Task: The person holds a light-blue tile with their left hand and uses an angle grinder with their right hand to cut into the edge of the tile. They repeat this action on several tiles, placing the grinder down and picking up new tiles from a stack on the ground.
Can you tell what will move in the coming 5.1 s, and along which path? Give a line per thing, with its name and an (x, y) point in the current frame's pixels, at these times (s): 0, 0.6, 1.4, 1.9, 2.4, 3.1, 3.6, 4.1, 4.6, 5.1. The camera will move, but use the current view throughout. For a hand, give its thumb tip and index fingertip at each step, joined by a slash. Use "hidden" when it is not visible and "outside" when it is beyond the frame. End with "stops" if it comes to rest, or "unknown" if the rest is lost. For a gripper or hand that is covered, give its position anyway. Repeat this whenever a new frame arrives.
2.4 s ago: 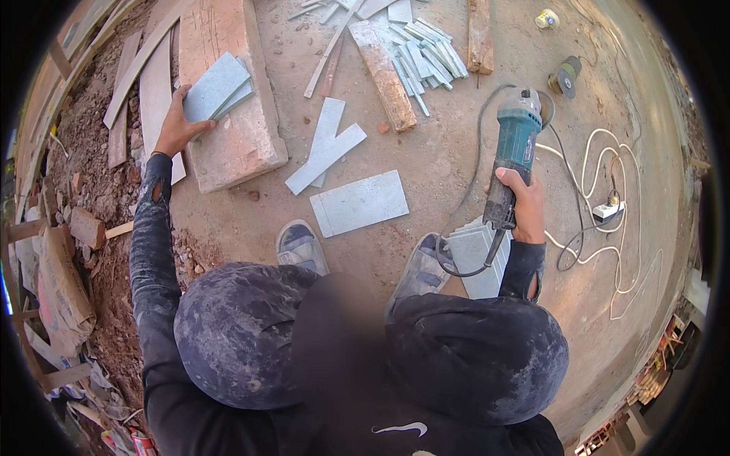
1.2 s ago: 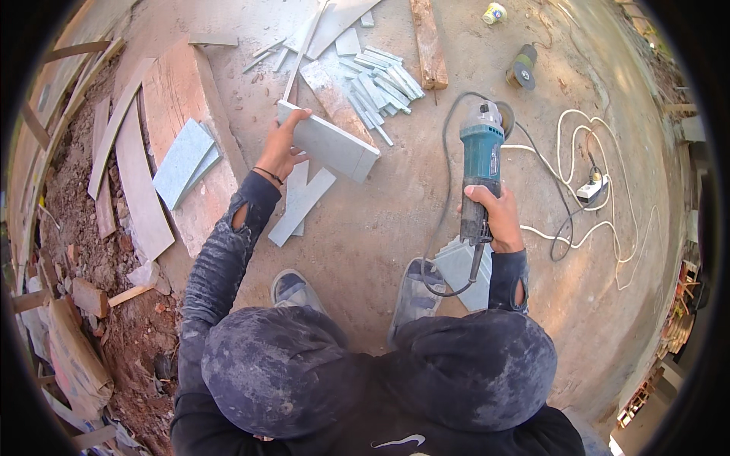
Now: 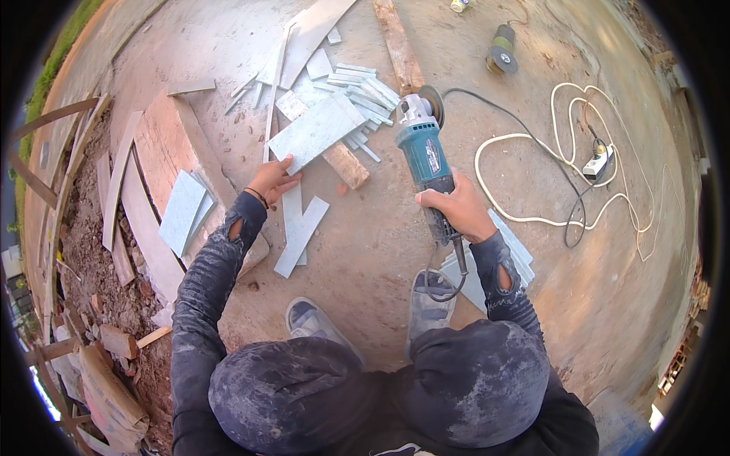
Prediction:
teal angle grinder: (428, 160) (328, 123) (320, 119) (319, 117) (319, 118) (325, 125) (331, 132) (337, 141) (347, 151) (353, 158)
light-blue rectangular tile: (317, 131) (297, 142) stops
left hand: (288, 155)/(285, 161) (285, 140)/(277, 148) stops
right hand: (421, 196)/(429, 176) (332, 156)/(349, 138) (321, 150)/(341, 131) (321, 149)/(341, 131) (321, 149)/(342, 130) (326, 157)/(347, 136) (334, 163)/(353, 142) (342, 173)/(357, 153) (351, 188)/(365, 164) (357, 193)/(374, 168)

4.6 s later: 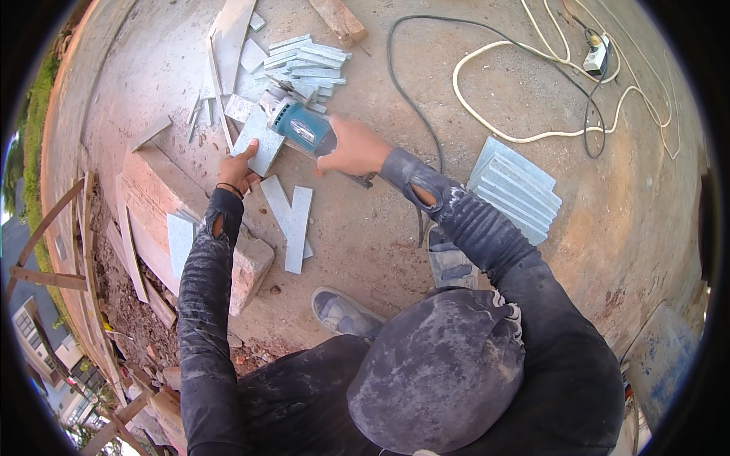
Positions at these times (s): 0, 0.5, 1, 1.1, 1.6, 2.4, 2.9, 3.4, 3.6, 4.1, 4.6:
teal angle grinder: (308, 130) (317, 135) (316, 134) (313, 133) (304, 127) (282, 113) (273, 109) stops
right hand: (325, 166)/(335, 134) (332, 169)/(345, 135) (331, 169)/(345, 134) (329, 168)/(342, 133) (321, 164)/(332, 134) (298, 145)/(312, 118) (286, 141)/(301, 112) stops

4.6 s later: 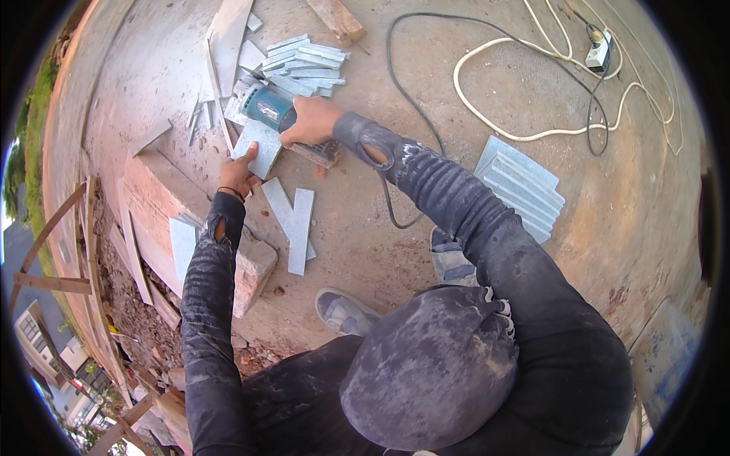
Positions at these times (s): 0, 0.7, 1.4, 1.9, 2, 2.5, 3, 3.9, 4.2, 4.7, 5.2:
teal angle grinder: (274, 111) (277, 112) (281, 113) (282, 113) (282, 114) (287, 117) (288, 117) (292, 120) (294, 120) (297, 122) (301, 124)

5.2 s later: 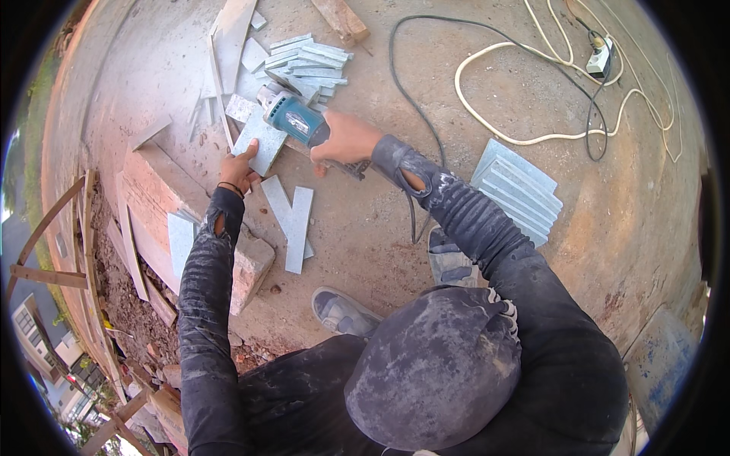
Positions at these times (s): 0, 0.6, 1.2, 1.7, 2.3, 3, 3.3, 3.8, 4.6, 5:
teal angle grinder: (302, 122) (306, 125) (310, 128) (312, 132) (317, 136) (293, 126) (273, 123) (268, 120) (270, 119) (274, 120)
light-blue rectangular tile: (263, 136) (264, 135) (263, 136) (263, 135) (264, 135) (260, 146) stops
left hand: (257, 139)/(251, 148) (257, 140)/(251, 148) (256, 141)/(251, 148) (256, 141)/(250, 149) (256, 142)/(250, 148) (255, 148)/(250, 153) (257, 154)/(252, 162) stops
right hand: (319, 155)/(329, 131) (321, 159)/(332, 132) (327, 167)/(333, 136) (325, 170)/(337, 137) (328, 172)/(341, 138) (311, 160)/(323, 135) (290, 153)/(305, 124) (284, 150)/(298, 121) (285, 148)/(298, 119) (290, 152)/(303, 122)

